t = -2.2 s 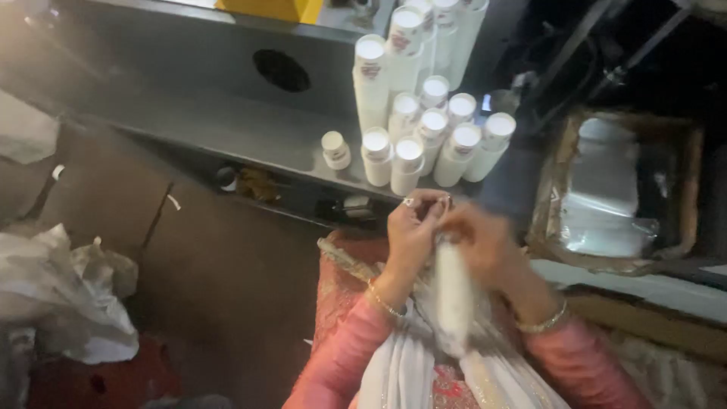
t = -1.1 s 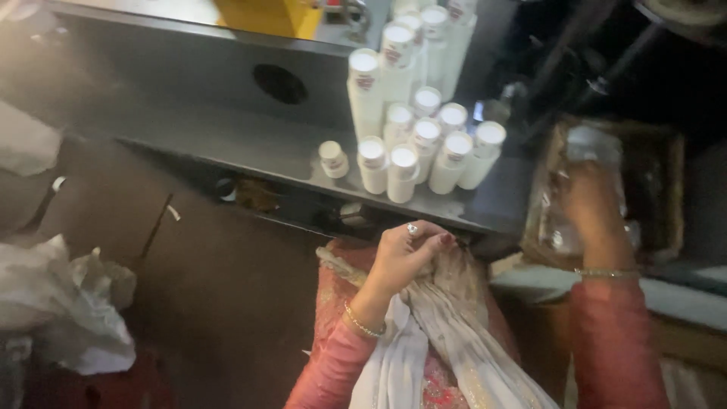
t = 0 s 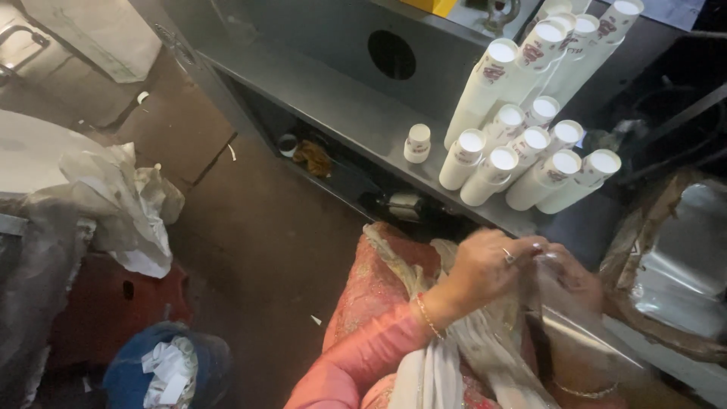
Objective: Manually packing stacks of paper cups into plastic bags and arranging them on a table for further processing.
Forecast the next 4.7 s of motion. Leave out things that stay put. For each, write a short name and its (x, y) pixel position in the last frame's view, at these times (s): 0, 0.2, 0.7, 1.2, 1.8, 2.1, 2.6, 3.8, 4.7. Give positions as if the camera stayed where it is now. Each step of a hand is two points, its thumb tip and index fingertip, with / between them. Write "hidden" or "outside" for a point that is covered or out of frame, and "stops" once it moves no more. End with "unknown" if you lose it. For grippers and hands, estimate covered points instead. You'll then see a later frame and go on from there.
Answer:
stack of white paper cups: (542, 181) (542, 181) (542, 181) (538, 198) (505, 274) (514, 293) (635, 388) hidden hidden
stack of white paper cups: (579, 182) (579, 182) (579, 182) (579, 182) (579, 182) (579, 182) (579, 182) (579, 182) (548, 196)
clear plastic bag: (568, 312) (570, 299) (568, 283) (589, 177) (498, 288) (508, 298) (632, 386) hidden hidden
clear plastic bag: hidden hidden hidden hidden hidden hidden hidden (565, 322) (529, 283)
left hand: (528, 261)/(541, 242) (517, 250)/(522, 244) (529, 278)/(529, 274) (514, 194)/(516, 193) (506, 225)/(508, 218) (521, 246)/(534, 248) (515, 256)/(519, 256) (546, 260)/(557, 247) (509, 264)/(542, 253)
right hand: (537, 270)/(537, 256) (541, 281)/(545, 265) (533, 241)/(541, 241) (569, 179)/(566, 174) (533, 232)/(533, 225) (583, 242)/(583, 236) (641, 354)/(647, 344) (611, 290)/(602, 283) (567, 209)/(578, 186)

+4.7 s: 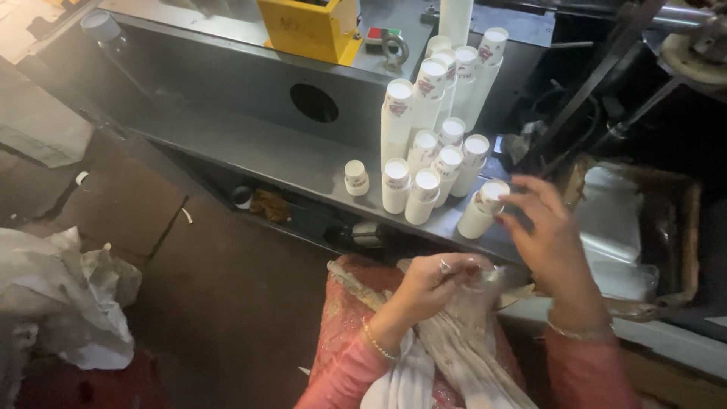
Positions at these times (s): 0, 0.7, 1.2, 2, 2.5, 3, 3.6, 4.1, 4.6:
stack of white paper cups: (483, 209) (490, 212) (495, 212) (489, 337) hidden hidden hidden hidden hidden
stack of white paper cups: (469, 164) (469, 164) (469, 164) (469, 164) (469, 164) (469, 164) (469, 164) (474, 202) (457, 217)
clear plastic bag: (479, 293) (512, 321) (532, 216) (492, 333) hidden hidden hidden hidden hidden
clear plastic bag: hidden hidden hidden hidden hidden (586, 232) (475, 264) (460, 305) (490, 300)
left hand: (459, 278)/(484, 263) (508, 303)/(502, 296) (471, 210)/(474, 211) (508, 315)/(508, 287) (488, 269)/(490, 268) (469, 266)/(471, 267) (464, 241)/(470, 246) (459, 282)/(451, 283) (470, 270)/(476, 250)
right hand: (498, 219)/(502, 197) (494, 255)/(499, 257) (510, 203)/(508, 194) (544, 257)/(552, 257) (642, 273)/(637, 269) (595, 213)/(597, 213) (512, 266)/(500, 268) (481, 197)/(497, 182) (469, 290)/(462, 265)

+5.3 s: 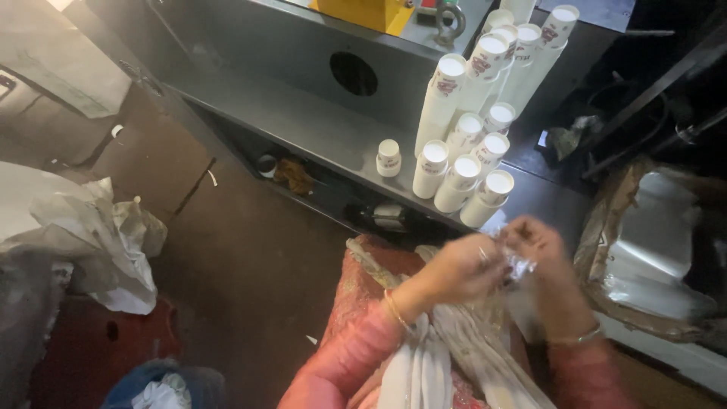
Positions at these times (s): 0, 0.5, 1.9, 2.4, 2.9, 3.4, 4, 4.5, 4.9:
stack of white paper cups: (486, 199) (487, 215) hidden hidden hidden hidden hidden hidden hidden
stack of white paper cups: (488, 156) (488, 156) (488, 156) (488, 156) (488, 156) (488, 156) (486, 205) (489, 200) (489, 200)
clear plastic bag: (516, 273) (487, 233) hidden hidden hidden hidden hidden hidden hidden
clear plastic bag: hidden hidden hidden (607, 232) (505, 284) (484, 261) (488, 311) (515, 304) (519, 316)
left hand: (507, 270)/(500, 266) (459, 214)/(459, 214) (513, 260)/(517, 260) (508, 240)/(511, 238) (492, 235)/(513, 251) (468, 224)/(468, 235) (493, 279)/(504, 270) (478, 249)/(484, 249) (507, 294)/(505, 283)
right hand: (508, 237)/(509, 237) (495, 213)/(494, 202) (659, 226)/(658, 223) (632, 235)/(633, 229) (552, 291)/(544, 287) (514, 164)/(527, 156) (507, 209)/(517, 193) (522, 251)/(511, 261) (501, 250)/(501, 249)

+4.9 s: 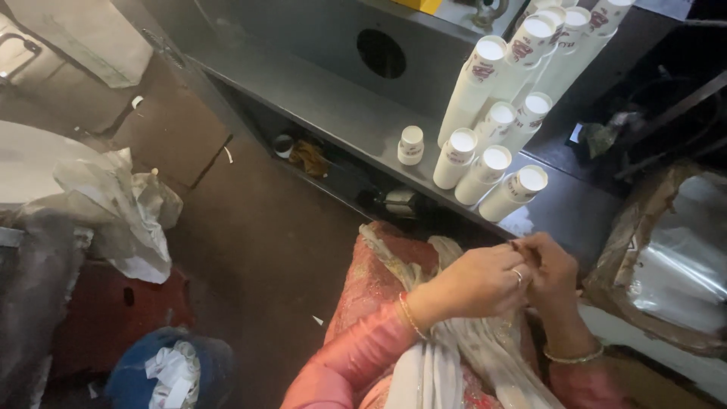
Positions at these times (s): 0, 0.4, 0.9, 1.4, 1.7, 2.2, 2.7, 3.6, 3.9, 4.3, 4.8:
stack of white paper cups: (512, 194) (525, 190) (510, 301) hidden hidden hidden hidden hidden hidden hidden hidden
clear plastic bag: (534, 312) (566, 191) (511, 296) hidden hidden hidden hidden hidden hidden hidden hidden
long stack of white paper cups: hidden hidden hidden hidden hidden outside outside (582, 193) (535, 196) (533, 180) (530, 182)
left hand: (524, 289)/(523, 278) (503, 190)/(504, 184) (514, 215)/(519, 207) (556, 291)/(548, 275) (500, 230)/(502, 226) (418, 208)/(423, 210) (416, 218)/(420, 223) (507, 248)/(496, 219) (502, 237)/(495, 212) (488, 207)/(482, 210) (494, 206)/(495, 225)
right hand: (520, 245)/(520, 243) (543, 174)/(539, 171) (535, 232)/(533, 226) (547, 322)/(552, 301) (719, 354)/(704, 344) outside outside (633, 191)/(648, 165) (521, 218)/(533, 180) (512, 203)/(529, 173) (505, 202)/(521, 174)

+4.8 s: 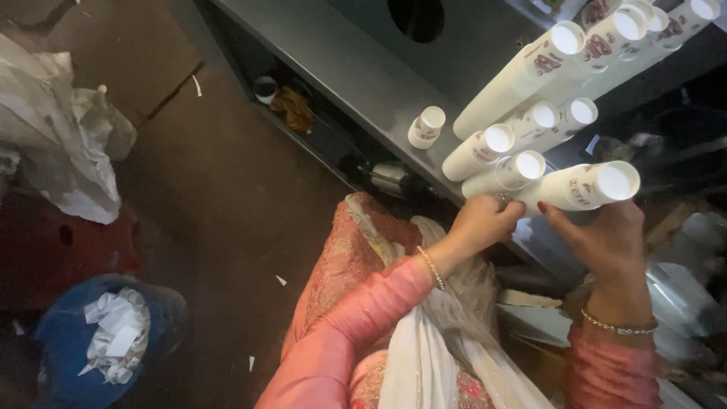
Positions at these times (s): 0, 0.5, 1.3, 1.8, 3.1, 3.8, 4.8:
short stack of paper cups: (426, 127) (426, 127) (417, 156) (576, 206) hidden hidden hidden
long stack of white paper cups: (570, 189) (639, 231) (522, 195) (524, 196) (544, 192) (540, 196) (540, 196)
tall stack of white paper cups: hidden hidden hidden hidden hidden (707, 20) (633, 206)
left hand: (521, 205)/(513, 224) (532, 221)/(521, 219) (425, 174)/(416, 138) (512, 231)/(522, 206) (528, 206)/(522, 213) (506, 235)/(494, 231) (585, 239)/(573, 213)
right hand: (544, 206)/(568, 180) (583, 235)/(621, 219) (534, 246)/(545, 228) (551, 223)/(581, 189) (551, 195)/(572, 184) (726, 23)/outside (686, 197)/(687, 179)

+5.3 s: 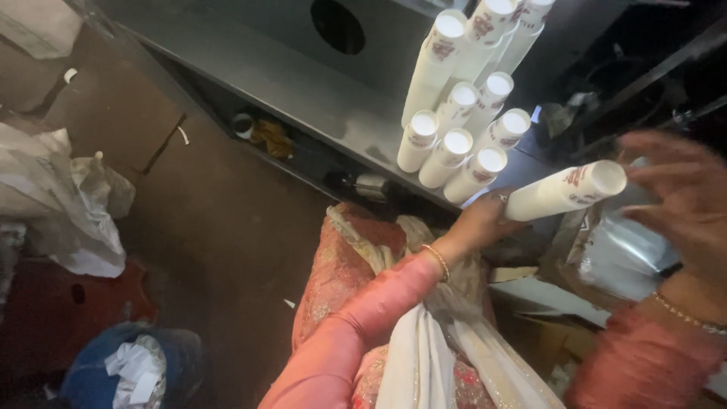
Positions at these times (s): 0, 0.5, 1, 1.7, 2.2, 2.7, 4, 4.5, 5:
clear plastic bag: hidden hidden hidden hidden hidden (630, 182) (532, 307) (547, 202) (503, 292)
tall stack of white paper cups: (562, 191) (537, 190) (541, 186) (504, 191) (504, 191) (504, 191) (504, 191) (512, 198) (504, 300)
stack of white paper cups: hidden hidden hidden (558, 119) (542, 132) stops
left hand: (528, 226)/(528, 197) (487, 220)/(477, 208) (500, 206)/(492, 217) (493, 228)/(480, 238) (449, 225)/(442, 233) (484, 219)/(478, 225) (518, 284)/(510, 276) (486, 196)/(489, 195) (501, 203)/(503, 198)
right hand: (608, 216)/(606, 186) (531, 210)/(549, 181) (532, 208)/(547, 173) (532, 135)/(563, 108) (650, 205)/(650, 199) (682, 186)/(690, 180) (508, 241)/(511, 243) (531, 171)/(522, 173) (514, 224)/(519, 219)

